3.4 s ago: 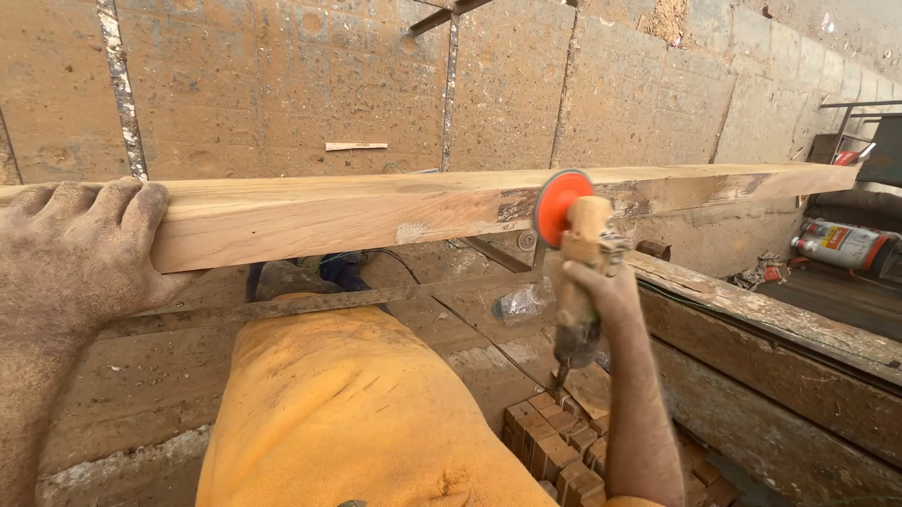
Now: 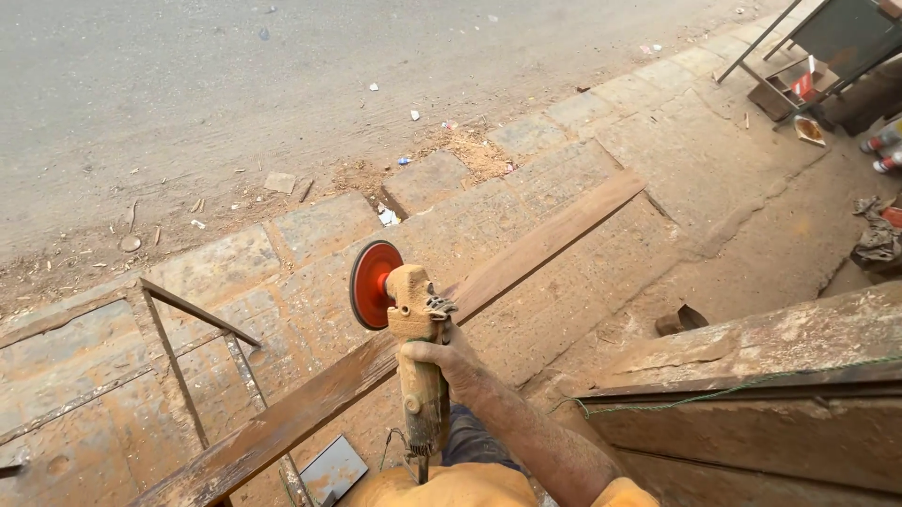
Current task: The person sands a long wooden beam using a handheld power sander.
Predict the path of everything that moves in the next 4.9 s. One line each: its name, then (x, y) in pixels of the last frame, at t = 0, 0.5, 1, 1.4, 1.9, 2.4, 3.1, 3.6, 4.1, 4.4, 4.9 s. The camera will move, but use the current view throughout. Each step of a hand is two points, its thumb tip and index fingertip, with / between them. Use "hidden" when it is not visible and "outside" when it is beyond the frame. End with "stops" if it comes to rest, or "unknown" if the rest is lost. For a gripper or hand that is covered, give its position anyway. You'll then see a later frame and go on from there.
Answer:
handheld power sander with orange disc: (414, 335) (237, 416) outside outside outside outside outside outside outside outside outside
long wooden beam: (331, 392) (331, 392) (331, 392) (331, 392) (331, 392) (331, 392) outside outside outside outside outside
right hand: (411, 352)/(404, 331) (233, 438)/(233, 418) outside outside outside outside (370, 380)/(371, 356) (380, 357)/(384, 336) (375, 361)/(387, 348) (375, 359)/(389, 347) (379, 353)/(394, 341)

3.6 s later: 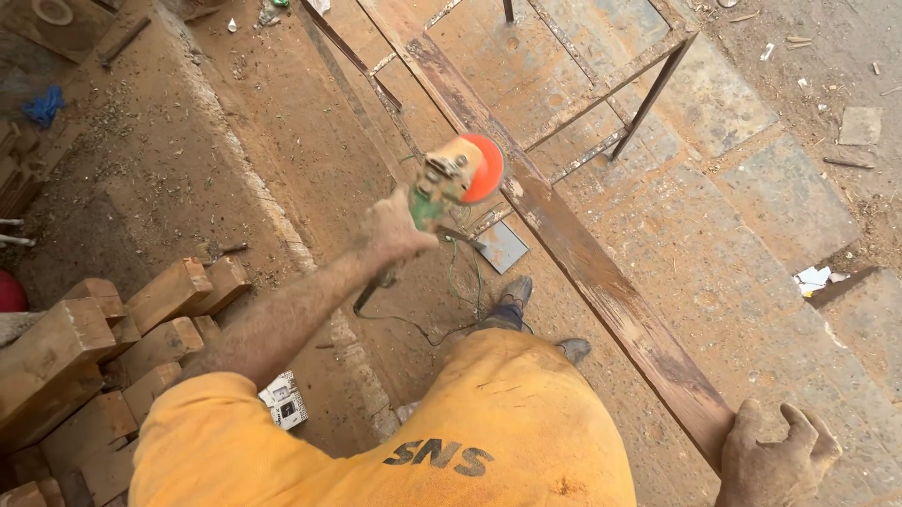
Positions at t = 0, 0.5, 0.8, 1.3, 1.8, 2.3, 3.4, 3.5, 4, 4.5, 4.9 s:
handheld power sander with orange disc: (438, 194) (428, 193) (459, 223) (459, 225) (443, 215) (444, 219) (507, 280) (468, 232) (455, 215) (466, 218) (477, 229)
long wooden beam: (550, 223) (557, 227) (561, 231) (565, 232) (567, 239) (566, 244) (585, 262) (576, 255) (575, 254) (568, 259) (568, 258)
left hand: (429, 237)/(407, 199) (424, 244)/(400, 201) (434, 269)/(417, 219) (436, 271)/(417, 226) (433, 268)/(410, 227) (441, 275)/(421, 235) (470, 323)/(456, 280) (457, 291)/(437, 254) (454, 270)/(427, 228) (457, 271)/(436, 226) (459, 282)/(441, 234)
right hand: (753, 411)/(785, 422) (752, 408)/(761, 417) (751, 405)/(758, 416) (757, 408)/(763, 421) (750, 408)/(755, 417) (750, 413)/(754, 424) (743, 409)/(747, 417) (740, 407)/(744, 417) (738, 410)/(742, 419) (724, 400)/(728, 409) (722, 396)/(727, 405)

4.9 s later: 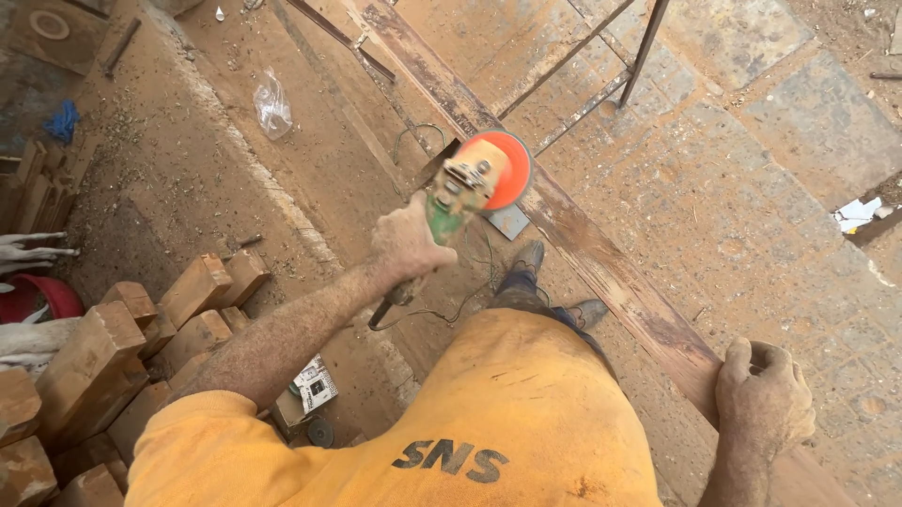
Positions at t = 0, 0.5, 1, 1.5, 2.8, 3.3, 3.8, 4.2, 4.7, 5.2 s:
handheld power sander with orange disc: (457, 201) (460, 188) (505, 216) (439, 203) (420, 183) (472, 244) (472, 247) (476, 243) (484, 247) (522, 268)
long wooden beam: (561, 220) (572, 213) (594, 237) (574, 225) (578, 216) (582, 231) (584, 243) (592, 241) (591, 243) (610, 271)
left hand: (444, 256)/(423, 210) (443, 241)/(422, 196) (470, 265)/(459, 223) (446, 263)/(417, 218) (427, 245)/(395, 202) (464, 300)/(438, 256) (470, 308)/(446, 261) (470, 311)/(447, 268) (480, 307)/(453, 261) (506, 328)/(483, 273)
right hand: (741, 348)/(749, 357) (759, 358)/(765, 368) (767, 365)/(771, 371) (761, 355)/(768, 367) stops

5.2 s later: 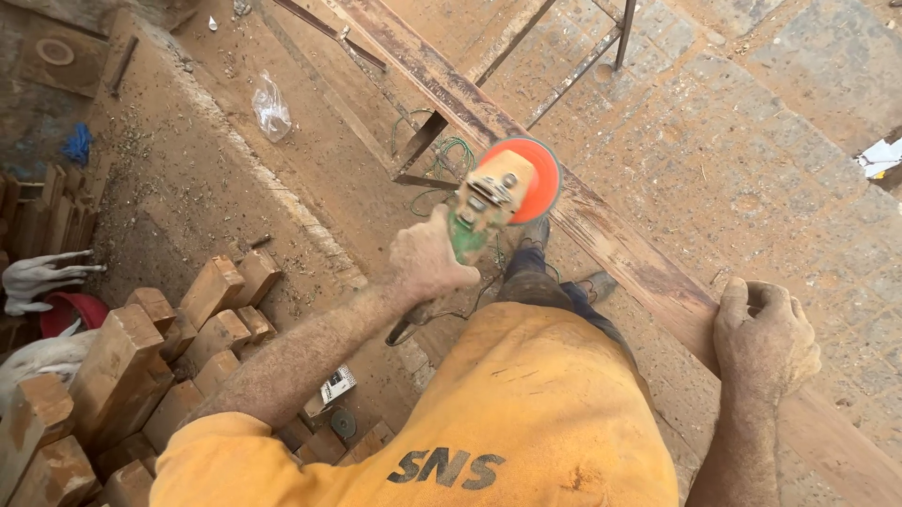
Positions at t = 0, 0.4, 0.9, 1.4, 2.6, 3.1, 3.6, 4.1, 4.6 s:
handheld power sander with orange disc: (483, 214) (455, 173) (477, 212) (458, 186) (301, 36) (312, 42) (418, 125) (419, 119) (593, 245)
long wooden beam: (581, 215) (568, 198) (583, 210) (574, 197) hidden hidden hidden (542, 152) (534, 130)
left hand: (470, 275)/(446, 223) (450, 228)/(420, 186) (449, 258)/(428, 208) (429, 238)/(412, 189) (313, 94)/(290, 68) (312, 97)/(291, 68) (378, 164)/(379, 126) (407, 173)/(388, 122) (531, 279)/(547, 225)

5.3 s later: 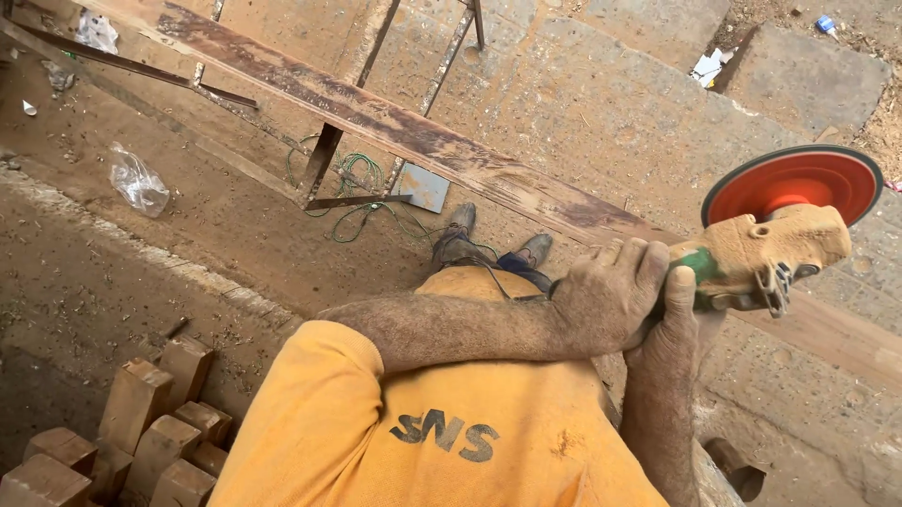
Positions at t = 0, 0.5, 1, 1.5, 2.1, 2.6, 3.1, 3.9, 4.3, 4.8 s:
handheld power sander with orange disc: (733, 261) (716, 307) (532, 283) (525, 278) (567, 300) (556, 290) (609, 318) (548, 273) (613, 287) (576, 273)
long wooden beam: (430, 146) (430, 146) (429, 172) (428, 176) (425, 175) (426, 175) (426, 174) (425, 177) (429, 178) (447, 191)
left hand: (666, 296)/(663, 251) (506, 276)/(525, 226) (309, 108)/(313, 82) (310, 111)/(317, 83) (314, 115)/(313, 81) (315, 115)/(316, 81) (314, 118)/(312, 81) (317, 118)/(308, 83) (316, 127)/(315, 82) (332, 145)/(322, 100)
right hand: (678, 276)/(677, 255) (662, 304)/(717, 285) (500, 293)/(545, 292) (490, 291)/(531, 292) (532, 296)/(582, 312) (519, 292)/(559, 302) (587, 306)/(617, 321) (516, 279)/(559, 285) (588, 277)/(615, 293) (549, 268)/(585, 279)

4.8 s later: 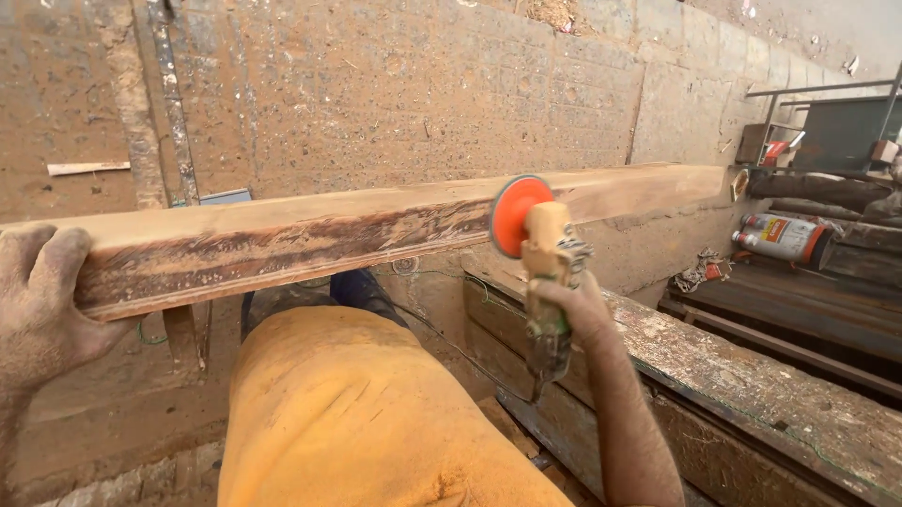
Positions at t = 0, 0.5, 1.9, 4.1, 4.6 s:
handheld power sander with orange disc: (545, 275) (565, 277) (483, 289) hidden hidden
long wooden beam: (310, 237) (296, 235) (333, 134) (61, 75) (61, 122)
left hand: (154, 297)/(87, 247) (124, 300)/(70, 233) (188, 184)/(153, 107) (250, 133)/(219, 12) outside
right hand: (533, 288)/(542, 270) (556, 281)/(560, 268) (478, 290)/(476, 280) unknown

